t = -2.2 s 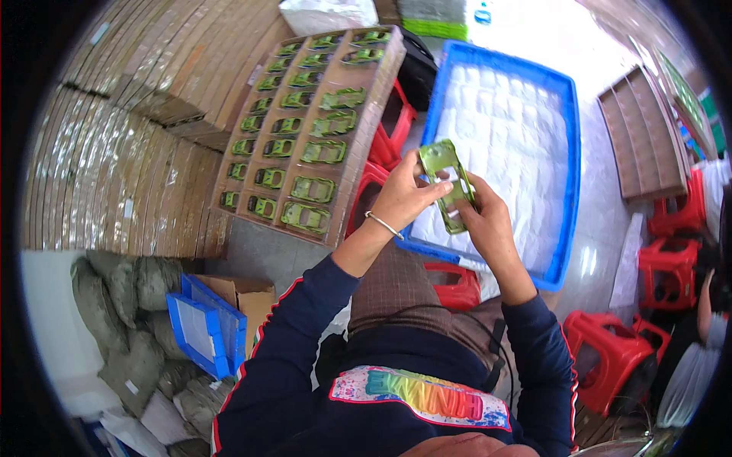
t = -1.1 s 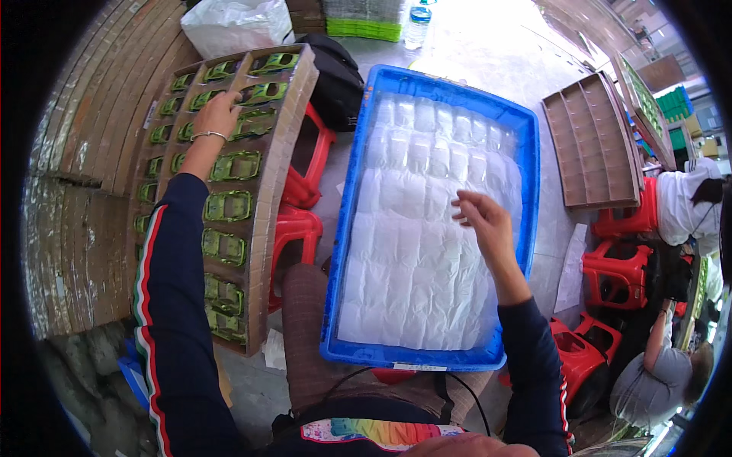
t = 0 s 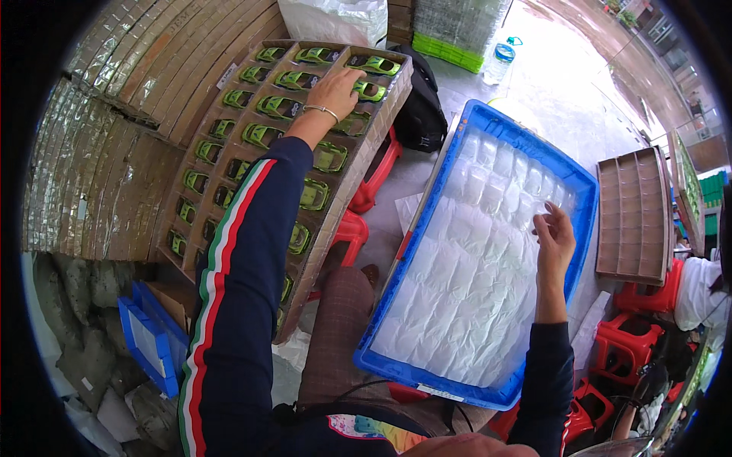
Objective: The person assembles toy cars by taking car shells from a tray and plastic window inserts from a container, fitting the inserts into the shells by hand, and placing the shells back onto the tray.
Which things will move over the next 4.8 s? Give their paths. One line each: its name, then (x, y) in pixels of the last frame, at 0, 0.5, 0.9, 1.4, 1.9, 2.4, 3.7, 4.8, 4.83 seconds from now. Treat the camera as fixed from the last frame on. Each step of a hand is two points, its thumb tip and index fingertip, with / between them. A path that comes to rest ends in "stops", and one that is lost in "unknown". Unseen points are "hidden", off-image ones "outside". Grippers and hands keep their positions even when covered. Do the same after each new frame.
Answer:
green toy car shell: (365, 89) (356, 83) (370, 102) (487, 402) (460, 416) (463, 373) (452, 369) (457, 380) (457, 379)
clear plastic window insert: (540, 214) (547, 271) (537, 283) (532, 338) (531, 360) (472, 430) (447, 397) (453, 377) (453, 377)
left hand: (356, 91)/(365, 76) (337, 89)/(349, 79) (352, 116)/(354, 94) (458, 401)/(466, 402) (458, 406)/(476, 390) (447, 348)/(487, 353) (438, 337)/(476, 350) (447, 349)/(473, 349) (447, 348)/(473, 348)
right hand: (539, 219)/(546, 207) (546, 270)/(548, 263) (544, 285)/(540, 281) (535, 339)/(525, 331) (532, 363)/(525, 352) (476, 441)/(481, 442) (448, 417)/(449, 407) (442, 404)/(440, 393) (440, 404)/(439, 395)

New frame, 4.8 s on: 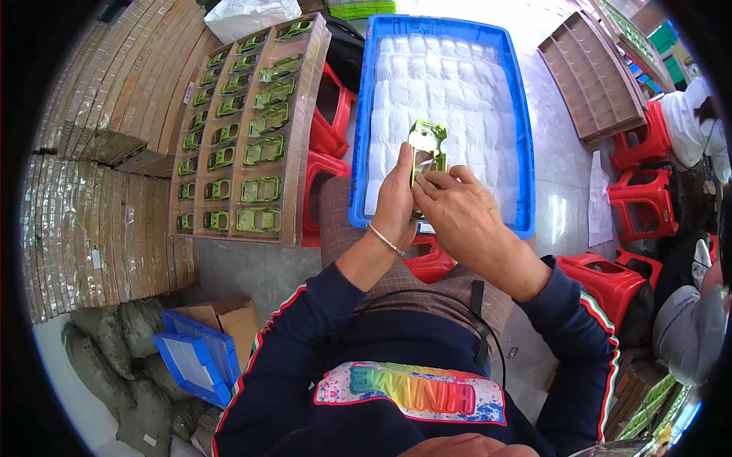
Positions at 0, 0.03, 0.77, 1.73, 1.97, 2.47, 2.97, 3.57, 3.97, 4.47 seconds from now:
green toy car shell: (427, 163) (426, 163) (401, 143) (377, 117) (291, 73) (289, 49) stops
clear plastic window insert: (426, 169) (425, 169) (401, 149) hidden hidden hidden hidden hidden hidden hidden
left hand: (402, 141)/(436, 149) (403, 142)/(436, 149) (400, 162)/(402, 124) (378, 131)/(372, 115) (308, 73)/(304, 71) (286, 53)/(269, 59) (286, 314)/(289, 308) (307, 311)/(301, 307) (306, 350)/(301, 348) (324, 398)/(322, 397)
right hand: (435, 209)/(425, 195) (432, 208)/(425, 196) (420, 174)/(426, 153) (392, 142)/(390, 128) (429, 147)/(428, 137) (482, 159)/(475, 156) (464, 152)/(453, 149) (497, 167)/(486, 162) (492, 167)/(480, 163) (489, 166)/(478, 160)

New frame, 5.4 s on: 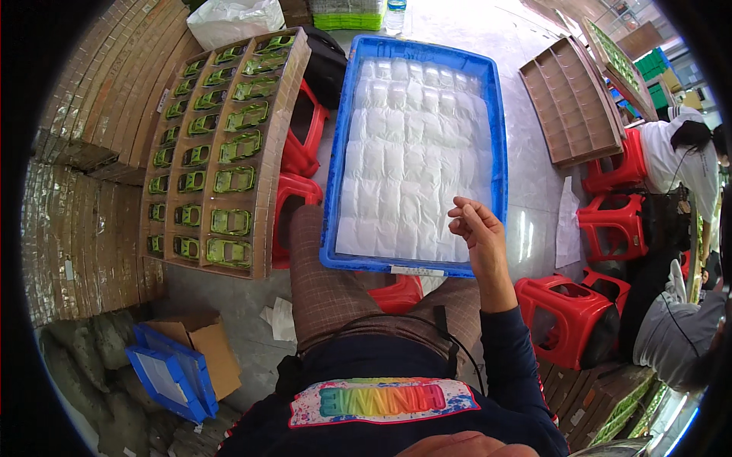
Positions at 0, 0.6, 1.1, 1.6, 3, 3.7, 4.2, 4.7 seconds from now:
green toy car shell: (274, 43) (274, 43) (274, 43) (274, 43) (279, 42) (300, 74) (354, 194) (398, 263)
clear plastic window insert: hidden hidden hidden hidden (430, 105) (444, 124) (409, 196) (417, 220)
left hand: (283, 385)/(283, 386) (286, 377)/(288, 379) (292, 365)/(297, 368) (276, 329)/(283, 332) (270, 54)/(269, 39) (277, 78)/(304, 62) (321, 171)/(361, 162) (386, 236)/(419, 226)

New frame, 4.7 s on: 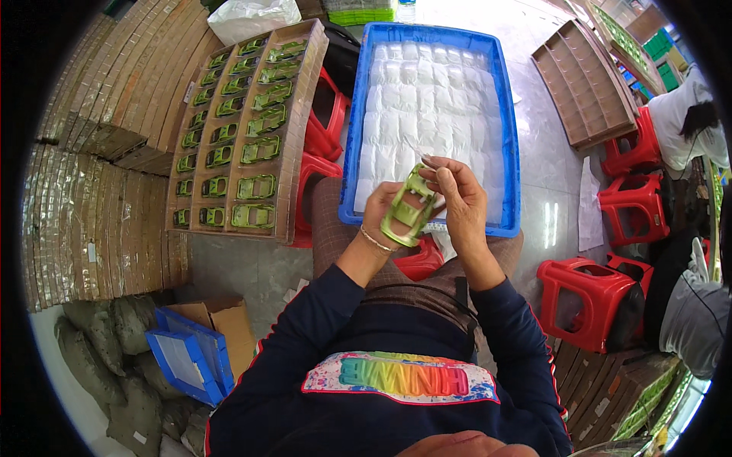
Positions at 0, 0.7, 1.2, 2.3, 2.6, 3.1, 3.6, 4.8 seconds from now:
green toy car shell: (412, 205) (394, 187) (399, 187) (399, 187) (405, 187) (385, 167) (391, 166) (331, 189)
clear plastic window insert: (428, 165) (399, 193) (401, 193) (400, 193) (405, 192) (387, 174) (394, 171) hidden
left hand: (400, 184)/(431, 174) (364, 152)/(399, 152) (369, 155)/(409, 156) (372, 153)/(414, 159) (379, 152)/(420, 161) (367, 139)/(395, 138) (387, 176)/(384, 125) (338, 196)/(329, 174)
right hand: (442, 170)/(434, 160) (426, 218)/(415, 202) (418, 218)/(413, 204) (413, 224)/(409, 212) (414, 220)/(410, 211) (415, 207)/(387, 190) (398, 182)/(399, 164) unknown

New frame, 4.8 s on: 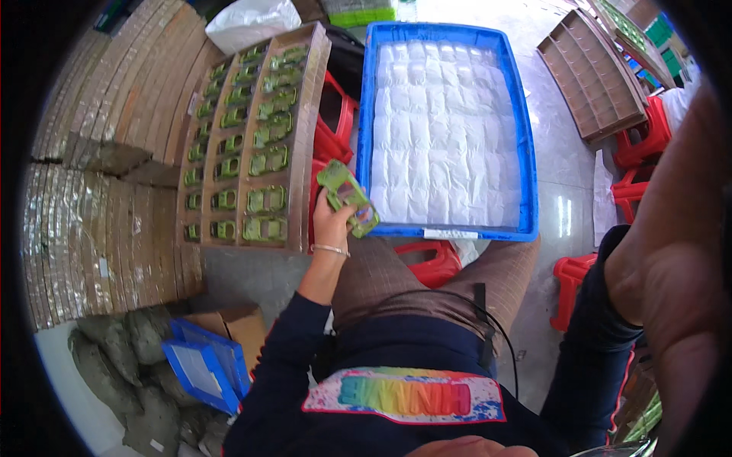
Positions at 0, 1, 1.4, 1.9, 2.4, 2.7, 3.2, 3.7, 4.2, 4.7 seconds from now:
green toy car shell: (348, 198) (279, 127) (277, 83) (289, 41) (300, 39) stops
green toy car shell: (224, 199) (224, 199) (224, 199) (224, 199) (224, 199) (224, 199) (224, 199) (237, 190) (215, 184) (383, 160)
clear plastic window insert: hidden hidden hidden hidden hidden (478, 77) (481, 79) (498, 102) (474, 134) (440, 160)
left hand: (355, 203)/(345, 181) (293, 133)/(284, 120) (281, 87)/(275, 80) (291, 36)/(287, 43) (295, 39)/(281, 47) (277, 49)/(272, 50) (206, 207)/(207, 202) (238, 203)/(232, 182) (218, 199)/(204, 174) (399, 187)/(371, 145)

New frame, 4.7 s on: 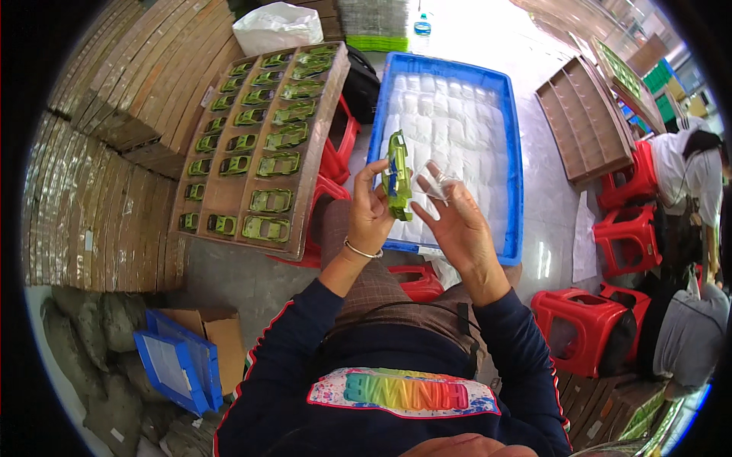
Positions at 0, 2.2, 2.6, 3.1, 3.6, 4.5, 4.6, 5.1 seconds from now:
green toy car shell: (398, 176) (398, 196) (382, 189) (386, 188) (386, 190) (229, 190) stops
clear plastic window insert: (445, 183) (399, 200) (383, 194) (386, 192) (385, 193) hidden hidden hidden
left hand: (404, 203)/(385, 163) (374, 182)/(408, 178) (374, 182)/(392, 166) (380, 202)/(371, 161) (377, 205)/(367, 168) (237, 192)/(233, 201) (241, 190)/(231, 204) (229, 234)/(222, 215)
right hand: (460, 188)/(448, 183) (413, 237)/(398, 221) (410, 227)/(384, 215) (389, 207)/(393, 192) (390, 205)/(395, 187) (434, 215)/(432, 199) (440, 212)/(439, 199) (446, 203)/(443, 195)

